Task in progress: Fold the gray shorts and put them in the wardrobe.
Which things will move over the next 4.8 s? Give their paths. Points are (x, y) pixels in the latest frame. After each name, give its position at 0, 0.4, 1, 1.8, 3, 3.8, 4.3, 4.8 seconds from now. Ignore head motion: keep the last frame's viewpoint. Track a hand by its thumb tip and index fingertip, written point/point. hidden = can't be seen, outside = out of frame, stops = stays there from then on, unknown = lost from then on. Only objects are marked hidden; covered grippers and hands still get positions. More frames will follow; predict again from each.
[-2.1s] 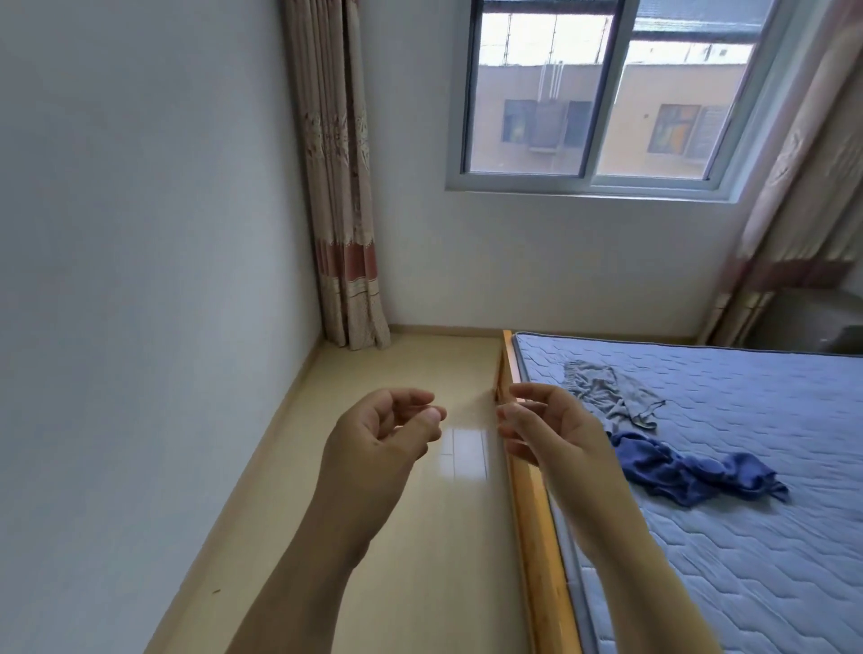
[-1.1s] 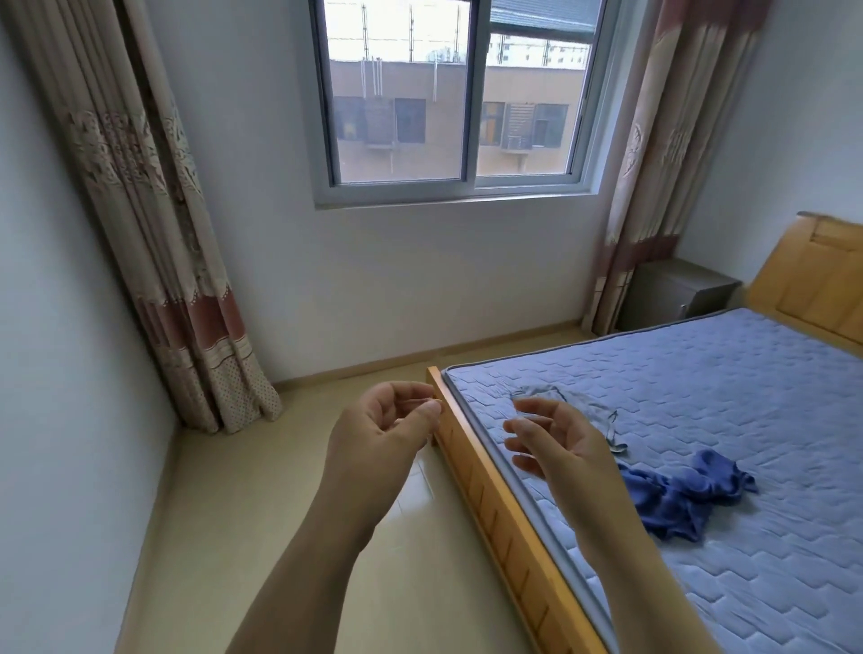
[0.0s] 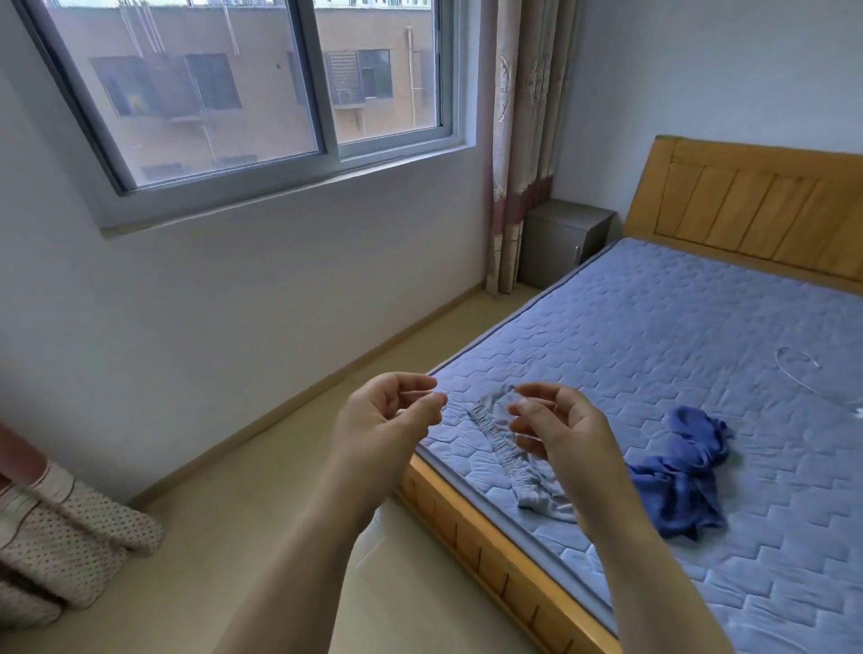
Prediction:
gray shorts: (519, 456) (519, 456) (519, 456) (519, 456) (519, 456) (540, 447) (539, 423) (548, 347)
left hand: (439, 396)/(438, 385) (388, 316)/(392, 312) (446, 261)/(449, 257) (488, 268)/(492, 268) (490, 413)/(497, 413) (478, 429)/(492, 419) (500, 391)/(498, 388) (545, 286)/(537, 286)
right hand: (519, 399)/(517, 388) (454, 341)/(453, 335) (496, 282)/(495, 278) (524, 301)/(524, 296) (518, 441)/(524, 444) (504, 469)/(522, 460) (542, 440)/(541, 448) (592, 348)/(589, 346)

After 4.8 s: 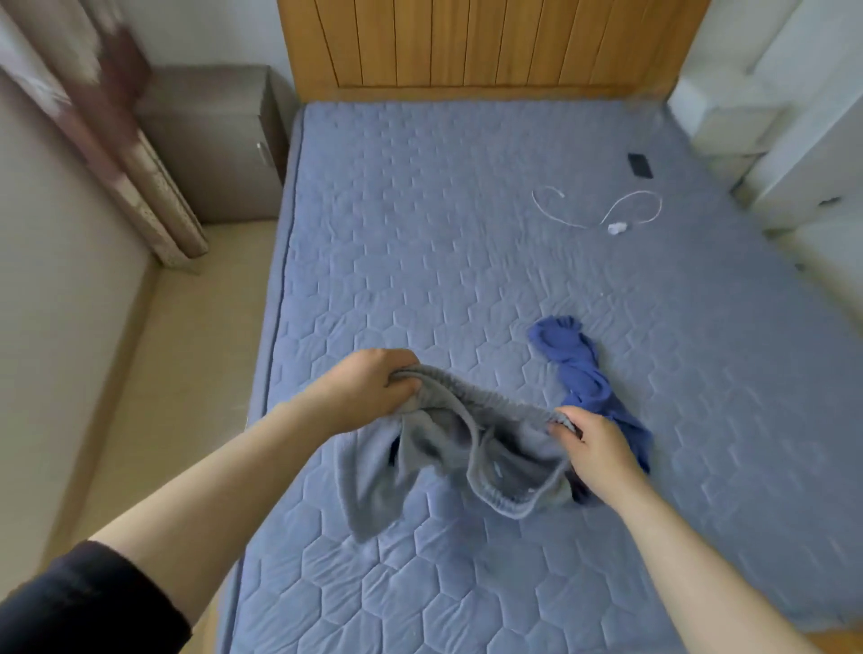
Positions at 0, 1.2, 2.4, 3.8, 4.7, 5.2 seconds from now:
gray shorts: (452, 438) (349, 293) (433, 304) (399, 353) (324, 350) (402, 345)
left hand: (413, 378)/(398, 389) outside (202, 64)/(226, 98) (296, 157)/(355, 138) (97, 150)/(150, 96) (155, 189)/(172, 76)
right hand: (549, 425)/(545, 428) (484, 291)/(506, 303) (665, 89)/(712, 81) (412, 181)/(435, 146) (434, 244)/(491, 234) (456, 84)/outside

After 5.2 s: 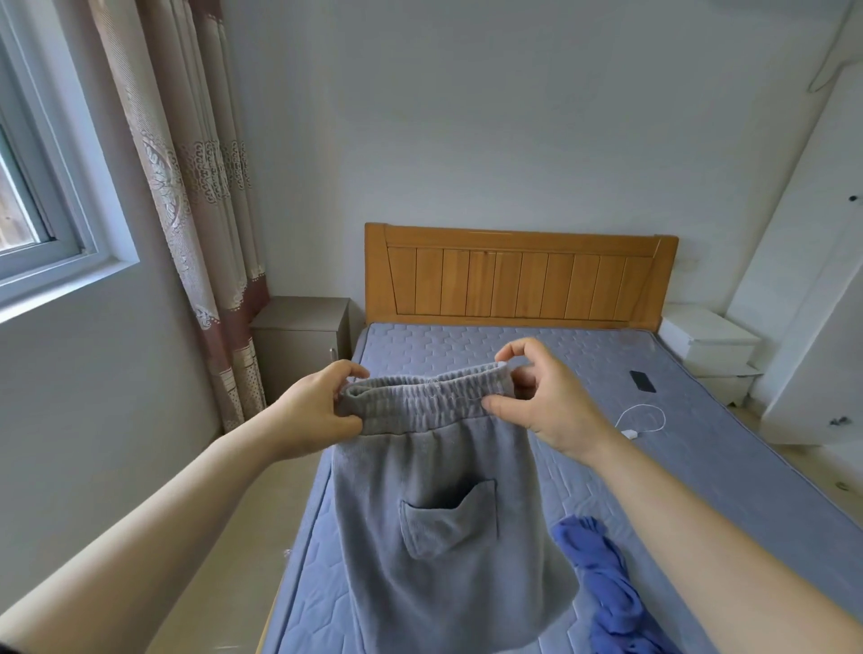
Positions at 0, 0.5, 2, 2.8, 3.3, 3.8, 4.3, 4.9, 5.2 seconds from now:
gray shorts: (445, 519) (419, 517) (393, 462) (442, 509) (512, 590) outside outside outside outside
left hand: (356, 424)/(371, 379) (428, 431)/(412, 418) (382, 359)/(398, 351) (368, 404)/(369, 416) (431, 504)/(429, 516) (442, 637)/outside outside outside outside
right hand: (483, 400)/(495, 365) (425, 397)/(436, 356) (473, 502)/(473, 520) (579, 509)/(576, 477) (657, 571)/(657, 581) outside (485, 626)/(489, 632) (412, 606)/(417, 606) (395, 638)/(400, 625)

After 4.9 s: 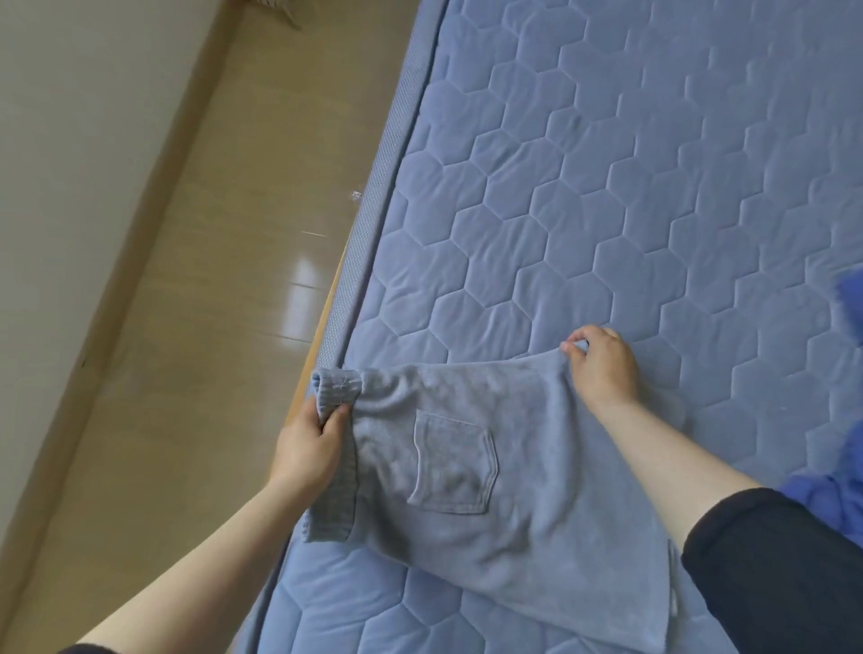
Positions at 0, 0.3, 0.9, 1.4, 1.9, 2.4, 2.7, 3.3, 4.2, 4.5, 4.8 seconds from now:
gray shorts: (492, 485) (492, 474) (501, 474) (566, 501) (616, 499) (595, 495) (588, 488) (580, 485) (582, 487) (586, 487) (600, 494)
left hand: (339, 402)/(344, 407) (352, 406)/(341, 410) (364, 456)/(348, 426) (487, 484)/(466, 434) (658, 536)/(633, 493) (554, 485)/(565, 488) (532, 477)/(521, 471) (537, 473)/(487, 446) (535, 468)/(506, 445) (550, 474)/(514, 458) (560, 469)/(532, 461)
right hand: (569, 345)/(573, 344) (541, 393)/(549, 373) (464, 454)/(482, 434) (597, 515)/(590, 497) (725, 574)/(712, 565) (636, 515)/(649, 502) (625, 515)/(649, 519) (649, 506)/(658, 513) (629, 499)/(633, 516) (641, 493)/(659, 510) (654, 494)/(662, 497)

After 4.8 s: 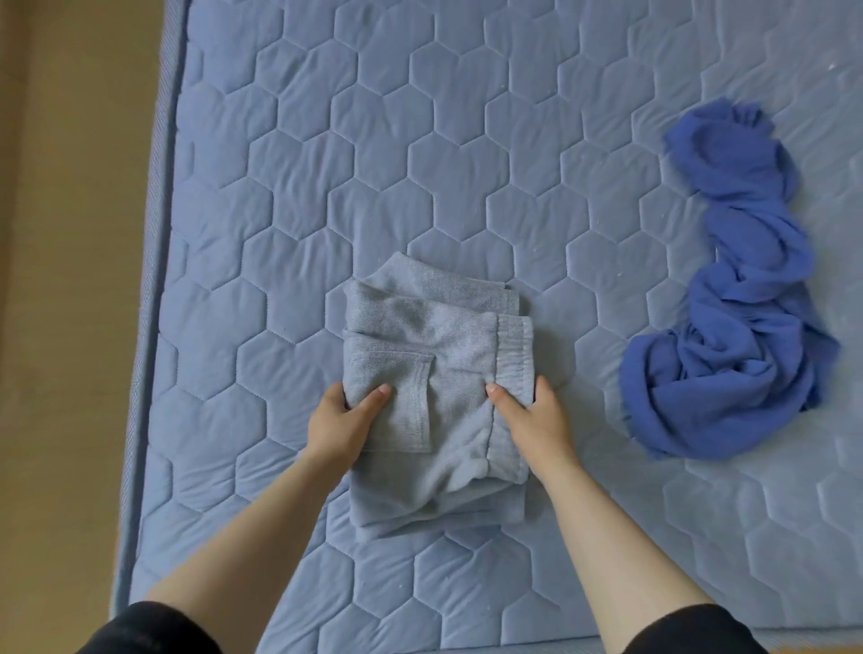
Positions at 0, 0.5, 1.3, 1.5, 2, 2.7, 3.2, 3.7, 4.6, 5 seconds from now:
gray shorts: (436, 398) (493, 467) hidden hidden hidden hidden hidden hidden hidden hidden
right hand: (488, 385)/(500, 386) (622, 406)/(635, 400) unknown

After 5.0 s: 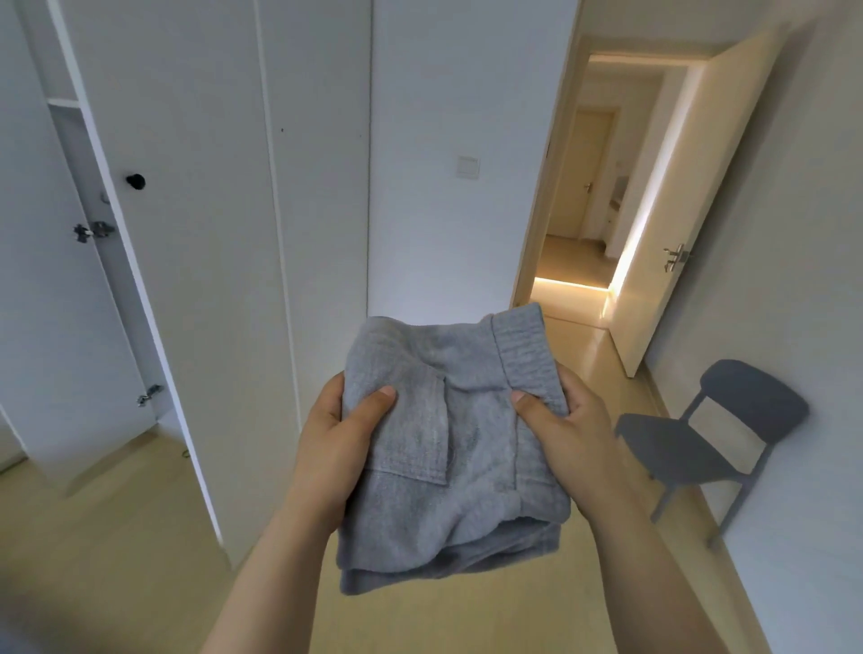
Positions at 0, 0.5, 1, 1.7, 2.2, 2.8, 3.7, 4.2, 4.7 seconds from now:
gray shorts: (452, 445) (305, 364) (127, 362) outside outside outside (108, 88) (175, 61) (205, 102)
left hand: (388, 387)/(380, 371) (244, 331)/(231, 322) (35, 348)/(14, 344) outside outside outside (91, 55)/(99, 48) (149, 27)/(157, 25) (197, 105)/(210, 104)
right hand: (513, 387)/(515, 356) (337, 312)/(332, 290) (151, 310)/(136, 294) outside outside (19, 160)/(16, 145) (119, 59)/(100, 49) (181, 31)/(176, 25) (205, 97)/(208, 82)

